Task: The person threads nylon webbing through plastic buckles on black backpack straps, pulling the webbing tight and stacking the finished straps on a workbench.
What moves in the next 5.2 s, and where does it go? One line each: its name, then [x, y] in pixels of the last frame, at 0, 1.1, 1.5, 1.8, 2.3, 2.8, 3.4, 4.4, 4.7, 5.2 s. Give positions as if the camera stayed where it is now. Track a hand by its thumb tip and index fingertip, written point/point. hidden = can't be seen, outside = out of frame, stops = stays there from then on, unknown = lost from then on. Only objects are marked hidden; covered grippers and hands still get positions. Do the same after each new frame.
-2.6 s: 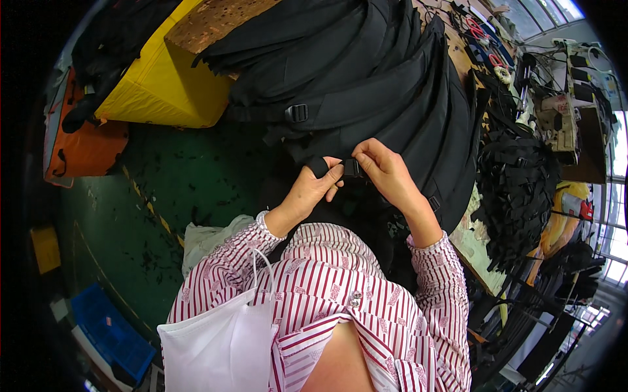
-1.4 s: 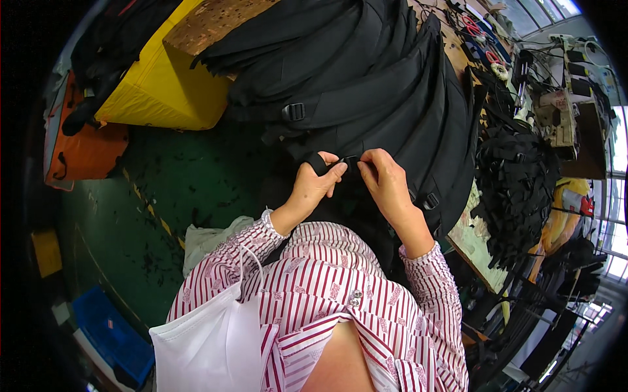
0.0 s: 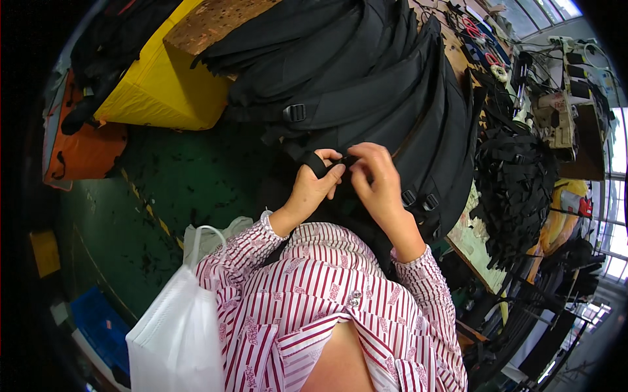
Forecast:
black plastic buckle: [342, 161] [342, 159] [351, 165] [366, 169] [388, 189] hidden hidden hidden hidden hidden
black plastic buckle: hidden hidden hidden hidden hidden [337, 177] [331, 172] [238, 134] [174, 142] [310, 153]
black padded backpack strap: [407, 121] [402, 123] [405, 124] [410, 123] [419, 131] stops
left hand: [343, 165]/[340, 156] [348, 165]/[337, 155] [352, 173]/[345, 158] [344, 176]/[342, 162] [348, 199]/[351, 185] [338, 182]/[346, 179] [334, 182]/[344, 175] [241, 141]/[251, 132] [179, 143]/[185, 133] [307, 156]/[312, 153]
right hand: [358, 164]/[357, 150] [367, 169]/[371, 172] [379, 170]/[382, 173] [391, 168]/[392, 164] [329, 180]/[335, 164] [346, 181]/[345, 163] [346, 185]/[345, 176] [325, 154]/[323, 143] [331, 151]/[329, 142] [340, 143]/[341, 143]

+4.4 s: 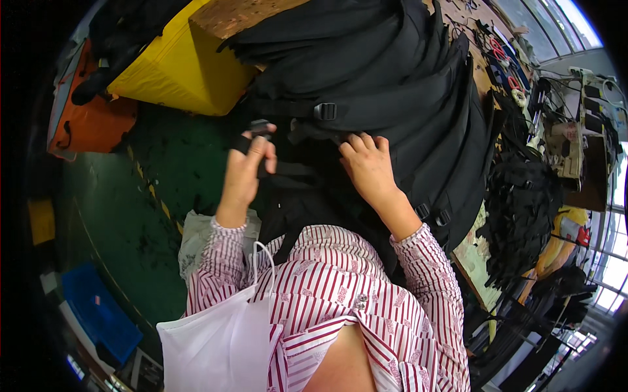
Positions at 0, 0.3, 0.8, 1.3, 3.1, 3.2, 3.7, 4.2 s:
black plastic buckle: [259, 127] [190, 128] [331, 156] [344, 158] [347, 158] [347, 158] [351, 156] [355, 158]
left hand: [262, 135]/[272, 127] [195, 130]/[202, 119] [327, 159]/[332, 156] [337, 161]/[343, 157] [342, 160]/[350, 149] [342, 161]/[350, 148] [345, 160]/[351, 150] [347, 162]/[354, 154]
right hand: [344, 157]/[343, 146] [350, 156]/[349, 146] [361, 150]/[362, 149] [361, 147]/[358, 149] [361, 142]/[360, 146] [361, 142]/[360, 146] [361, 142]/[359, 145] [360, 147]/[360, 151]

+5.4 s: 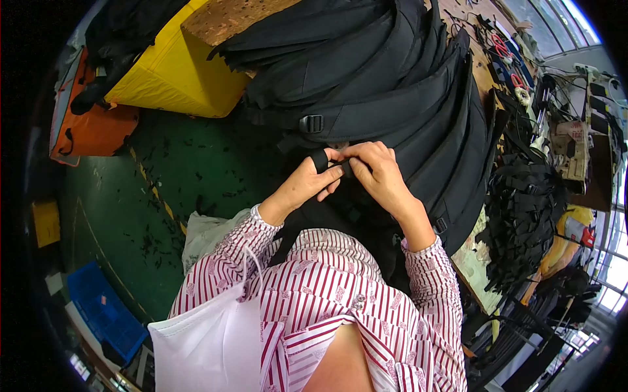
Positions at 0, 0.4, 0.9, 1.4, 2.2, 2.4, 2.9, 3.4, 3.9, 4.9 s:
black plastic buckle: [341, 165] [339, 162] [327, 165] [324, 165] [334, 166] [334, 167] [332, 166] [337, 162] stops
left hand: [344, 166]/[347, 162] [343, 163]/[345, 162] [334, 162]/[334, 157] [333, 164]/[329, 159] [330, 168]/[329, 164] [332, 166]/[328, 165] [335, 167]/[330, 165] [340, 169]/[339, 157] [330, 157]/[335, 157] [330, 155]/[333, 152]
right hand: [355, 157]/[348, 149] [350, 169]/[347, 159] [342, 178]/[337, 168] [346, 169]/[352, 166] [351, 167]/[355, 164] [350, 167]/[355, 166] [351, 171]/[350, 162] [352, 168]/[351, 152] [351, 181]/[355, 174] [353, 171]/[358, 171]

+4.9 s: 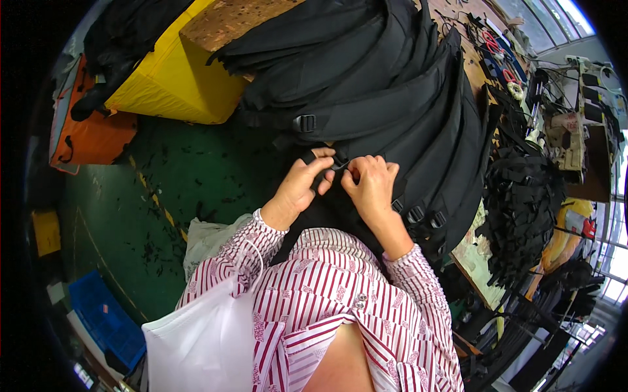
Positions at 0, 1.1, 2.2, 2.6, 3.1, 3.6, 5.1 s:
black plastic buckle: [339, 160] [378, 165] stops
black plastic buckle: hidden hidden [341, 180] [346, 184] [337, 165] [322, 122] [317, 146]
left hand: [326, 155]/[330, 152] [342, 181]/[351, 172] [339, 186]/[355, 181] [340, 185]/[361, 183] [336, 167]/[350, 172] [323, 123]/[337, 123] [312, 145]/[322, 147]
right hand: [350, 169]/[355, 169] [403, 169]/[406, 163] [352, 192]/[349, 171] [355, 193]/[353, 177] [355, 174]/[354, 162] [362, 162]/[369, 156] [339, 168]/[341, 160]

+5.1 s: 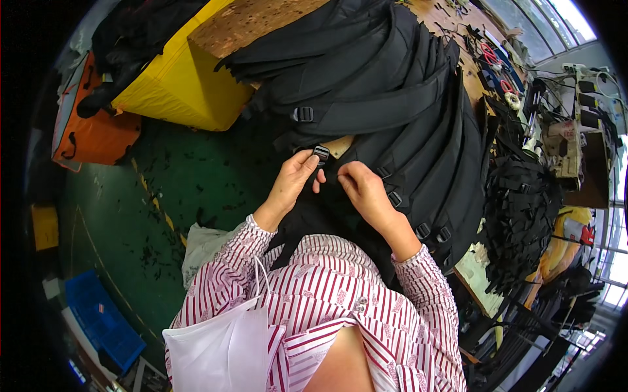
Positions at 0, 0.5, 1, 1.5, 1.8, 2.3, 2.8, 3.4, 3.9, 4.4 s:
black plastic buckle: [321, 154] [323, 160] [326, 167] [328, 172] [330, 172] [333, 173] [337, 176] [336, 172] [330, 162] [338, 163]
left hand: [316, 152]/[326, 155] [321, 163]/[327, 158] [321, 171]/[326, 165] [322, 176]/[328, 168] unknown
right hand: [342, 176]/[344, 168] [342, 169]/[345, 166] [348, 159]/[350, 161] [348, 159]/[349, 163] [346, 160]/[348, 165] [345, 159]/[345, 166] [343, 162]/[344, 167] [343, 159]/[344, 165] [351, 148]/[351, 155] [348, 150]/[346, 157]

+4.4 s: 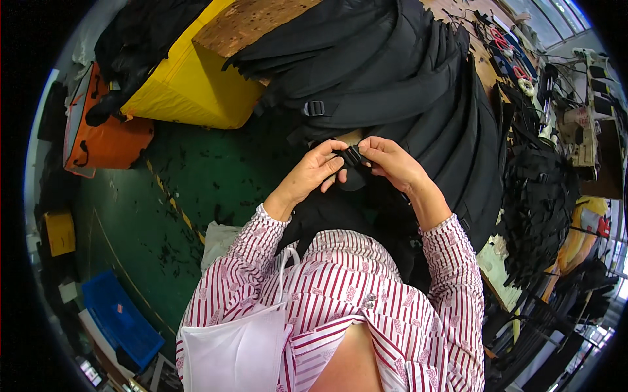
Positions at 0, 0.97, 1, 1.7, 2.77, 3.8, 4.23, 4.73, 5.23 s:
left hand: [344, 158]/[350, 151] [340, 151]/[347, 141] [338, 152]/[345, 142] [348, 151]/[351, 142] [347, 156]/[347, 146] [347, 166]/[347, 150] [336, 147]/[346, 149] [340, 157]/[346, 156] [337, 155]/[348, 153]
right hand: [361, 141]/[360, 149] [368, 144]/[368, 146] [369, 142]/[369, 147] [363, 144]/[362, 152] [372, 146]/[371, 141] [358, 157]/[359, 153] [358, 161]/[354, 148] [358, 160]/[353, 150] [363, 156]/[361, 149]

